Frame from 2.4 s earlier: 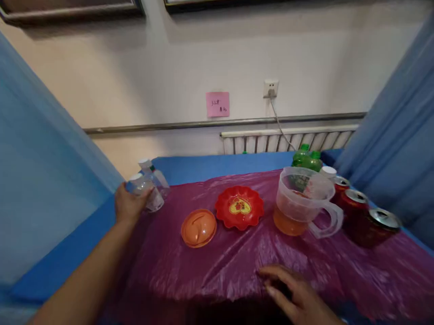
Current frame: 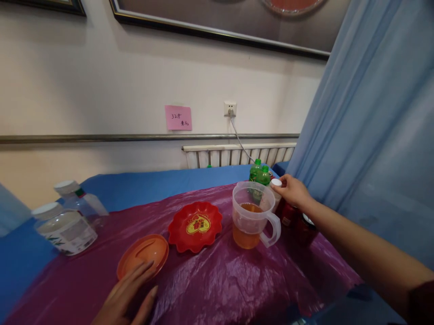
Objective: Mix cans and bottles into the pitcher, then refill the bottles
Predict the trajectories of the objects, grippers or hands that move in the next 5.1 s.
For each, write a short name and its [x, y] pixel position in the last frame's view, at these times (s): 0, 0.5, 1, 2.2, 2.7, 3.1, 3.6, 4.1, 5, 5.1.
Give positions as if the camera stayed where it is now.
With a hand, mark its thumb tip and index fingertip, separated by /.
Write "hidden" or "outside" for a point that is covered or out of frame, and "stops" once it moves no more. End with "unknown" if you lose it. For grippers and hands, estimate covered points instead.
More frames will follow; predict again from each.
clear bottle with red-and-white label: [274, 193] [330, 209] [258, 316] [246, 304] [309, 290] [295, 193] [282, 188] [281, 164] [281, 168] [279, 170]
right hand: [272, 184]/[278, 183] [340, 180]/[355, 176] outside/[259, 260] outside/[234, 284] [296, 297]/[294, 245] [296, 205]/[293, 182] [287, 192]/[276, 176] [279, 178]/[257, 183] [280, 181]/[259, 182] [278, 179]/[260, 173]

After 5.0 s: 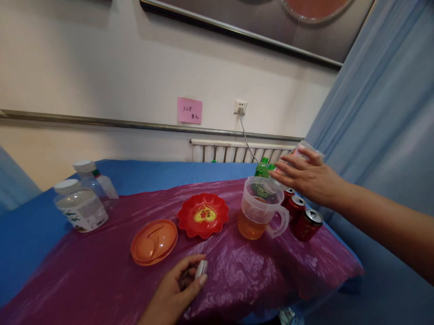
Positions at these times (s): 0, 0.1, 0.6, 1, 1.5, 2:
clear bottle with red-and-white label: [296, 162] [295, 163] [221, 248] [220, 249] [218, 270] [205, 287]
left hand: [206, 273]/[206, 261] [206, 269]/[204, 257] [201, 243]/[196, 221] [207, 259]/[208, 240] [207, 285]/[208, 237] [194, 279]/[190, 239]
right hand: [291, 175]/[271, 175] [290, 173]/[274, 166] [217, 273]/[221, 230] [227, 260]/[224, 229] [212, 311]/[212, 245] outside/[202, 260]

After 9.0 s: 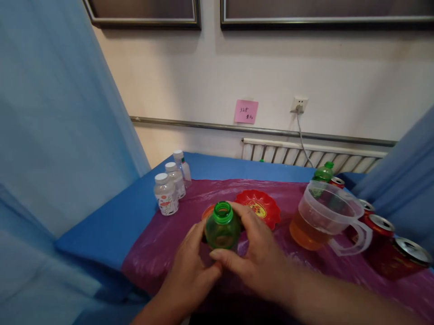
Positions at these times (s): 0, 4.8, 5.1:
green tea bottle: [223, 230] [153, 206] [153, 206]
green tea bottle: [321, 180] [367, 153] [374, 157]
right hand: [218, 250]/[226, 202] [353, 179]/[331, 177] [357, 175]/[331, 170]

